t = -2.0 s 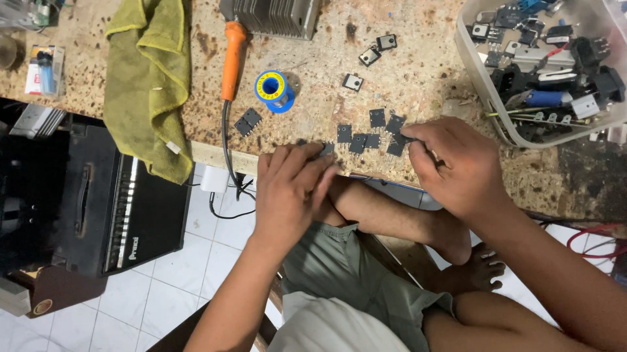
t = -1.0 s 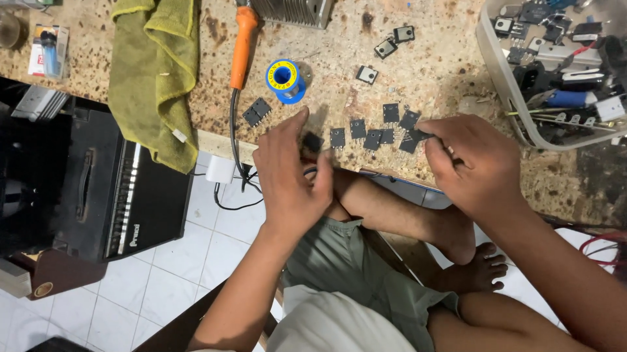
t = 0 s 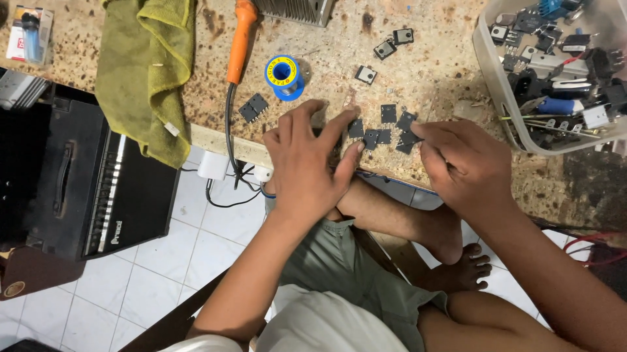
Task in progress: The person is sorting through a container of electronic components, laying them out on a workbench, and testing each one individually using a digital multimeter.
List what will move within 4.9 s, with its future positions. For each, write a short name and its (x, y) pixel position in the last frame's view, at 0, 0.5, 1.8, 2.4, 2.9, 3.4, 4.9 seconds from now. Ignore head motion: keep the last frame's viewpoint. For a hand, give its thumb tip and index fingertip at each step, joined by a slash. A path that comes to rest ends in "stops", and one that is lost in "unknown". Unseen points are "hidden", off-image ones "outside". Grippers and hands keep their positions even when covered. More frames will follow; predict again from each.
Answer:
black power transistor: (413, 135) (412, 137) (427, 128) (430, 135) (434, 140) (428, 145) (428, 145)
black power transistor: (406, 120) (406, 120) (406, 120) (396, 125) (391, 136) (399, 127) (399, 127)
black power transistor: (388, 113) (388, 113) (383, 121) (379, 129) (375, 135) (379, 136) (370, 134)
black power transistor: (371, 139) (370, 140) hidden hidden hidden hidden (343, 133)
left hand: (356, 146)/(353, 113) (373, 155)/(370, 120) (383, 139)/(384, 114) (392, 141)/(398, 118) (379, 153)/(385, 119) (368, 152)/(386, 117) (338, 141)/(349, 119)
right hand: (425, 138)/(416, 129) (427, 137)/(414, 131) (441, 129)/(434, 119) (437, 134)/(433, 130) (450, 128)/(432, 130) (399, 161)/(408, 124) (370, 149)/(367, 123)

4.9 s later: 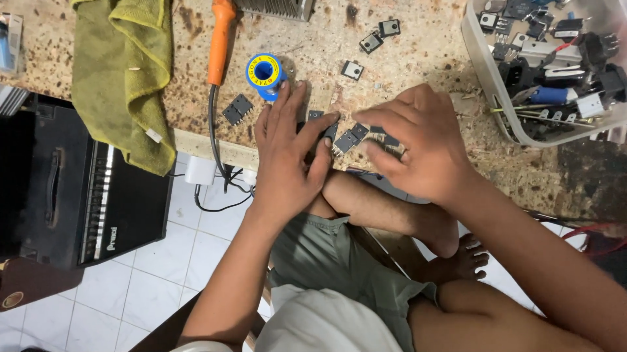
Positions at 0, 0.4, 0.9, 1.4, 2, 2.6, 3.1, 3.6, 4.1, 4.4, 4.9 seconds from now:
black power transistor: (352, 69) (352, 69) (352, 69) (352, 69) (346, 69) (397, 96) (369, 99) stops
black power transistor: (370, 42) (370, 42) (370, 42) (370, 42) (370, 42) (370, 42) (370, 42) (363, 59) (356, 76) (351, 87) (350, 94)
black power transistor: (346, 142) (351, 135) (354, 131) stops
left hand: (325, 140)/(336, 116) (321, 142)/(333, 116) (300, 143)/(299, 102) (301, 147)/(288, 97) (285, 140)/(280, 111) (284, 141)/(287, 121) (286, 143)/(293, 125) (288, 145)/(298, 128) stops
right hand: (359, 146)/(354, 119) (355, 148)/(348, 121) (364, 149)/(360, 107) (325, 160)/(316, 106) (359, 74)/(338, 48) (400, 103)/(400, 98) (406, 61)/(387, 58) (388, 33)/(385, 49) (387, 40)/(390, 51) (349, 72)/(341, 68) (395, 41)/(383, 26)

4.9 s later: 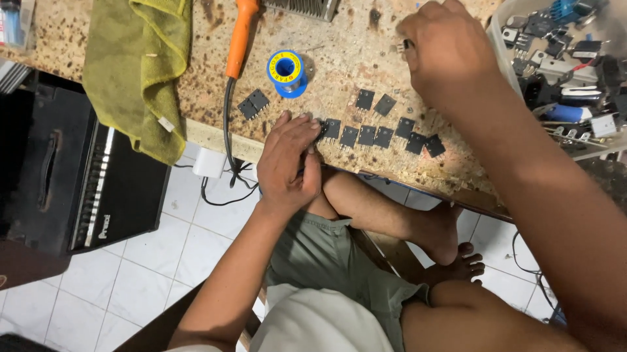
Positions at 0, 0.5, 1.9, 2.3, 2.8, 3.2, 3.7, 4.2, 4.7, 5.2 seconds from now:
red and black digital multimeter: hidden hidden hidden hidden outside outside outside outside (468, 36) (470, 47)
black power transistor: (407, 45) (410, 72) (414, 105) (421, 105) stops
left hand: (304, 146)/(318, 131) (305, 147)/(320, 132) (308, 153)/(318, 136) (260, 181)/(268, 165) (388, 248)/(395, 240) (413, 278)/(429, 269) (400, 259)/(422, 248) (401, 253)/(418, 240) (408, 259)/(426, 245) (404, 237)/(420, 220)
right hand: (415, 50)/(402, 34) (420, 62)/(394, 54) (430, 109)/(423, 104) (368, 299)/(364, 290) outside outside (575, 124)/outside (408, 44)/outside (411, 82)/outside (448, 109)/(539, 42)

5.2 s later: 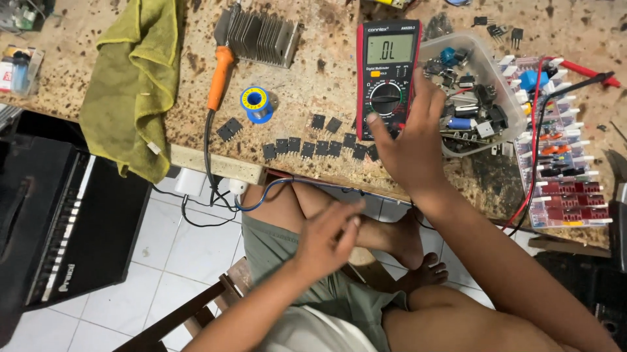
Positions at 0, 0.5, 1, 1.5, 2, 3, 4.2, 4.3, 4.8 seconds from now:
red and black digital multimeter: (388, 80) (401, 75) (398, 77) stops
left hand: (355, 218)/(364, 203) (358, 128)/(362, 109) (364, 129)/(364, 114) (347, 229)/(348, 228) (334, 218)/(339, 211) (332, 218)/(338, 210) (340, 229)/(350, 213) (340, 230)/(346, 214) (342, 234)/(350, 209)
right hand: (371, 115)/(418, 69) (369, 120)/(426, 71) (383, 132)/(417, 92) outside outside outside outside outside outside

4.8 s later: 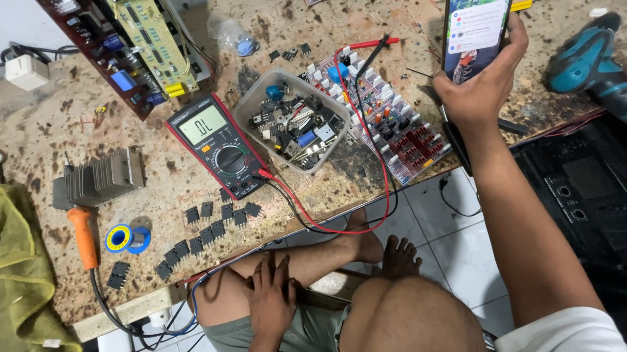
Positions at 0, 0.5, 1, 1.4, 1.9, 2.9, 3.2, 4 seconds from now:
black smartphone: (476, 39) (468, 37) (462, 37) (467, 46) (447, 63) stops
clear plastic container of components: (291, 121) (291, 121) (291, 121) (291, 121) (291, 121) (291, 121) (291, 121) (280, 104)
red multimeter probe: (373, 43) (373, 43) (373, 43) (373, 43) (373, 43) (340, 164) (324, 225) (305, 183)
black multimeter probe: (373, 54) (373, 54) (373, 54) (373, 54) (373, 54) hidden hidden (314, 199)
left hand: (292, 282)/(285, 256) (288, 282)/(282, 269) (290, 282)/(284, 260) (287, 286)/(282, 271) (287, 284)/(281, 270) (271, 289)/(272, 279) (202, 230)/(189, 212) (196, 144)/(205, 144)
right hand: (449, 72)/(509, 21) (444, 75)/(506, 22) (445, 75)/(502, 24) (461, 76)/(501, 48) (454, 61)/(495, 29) unknown

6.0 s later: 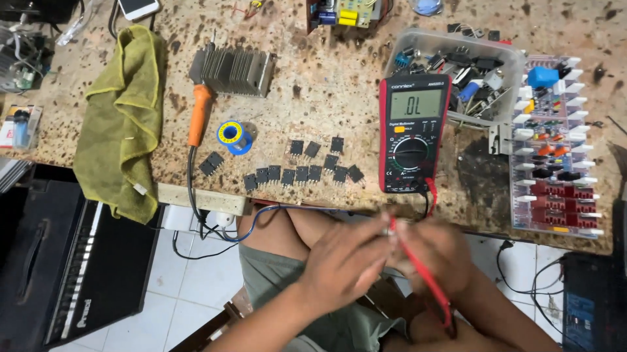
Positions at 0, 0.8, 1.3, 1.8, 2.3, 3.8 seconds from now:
red multimeter probe: (411, 256) (265, 233) (320, 215) (334, 212) (343, 204) (323, 227)
black multimeter probe: hidden (375, 236) (385, 230) (391, 223) (394, 221) (398, 234)
left hand: (384, 248)/(391, 236) (277, 226)/(270, 226) (333, 205)/(330, 205) (346, 199)/(347, 195) (357, 193)/(359, 186) (348, 212)/(347, 207)
right hand: (403, 234)/(402, 250) (356, 223)/(350, 208) (362, 206)/(367, 207) (370, 198)/(373, 197) (374, 199)/(378, 199) (372, 211)/(372, 210)

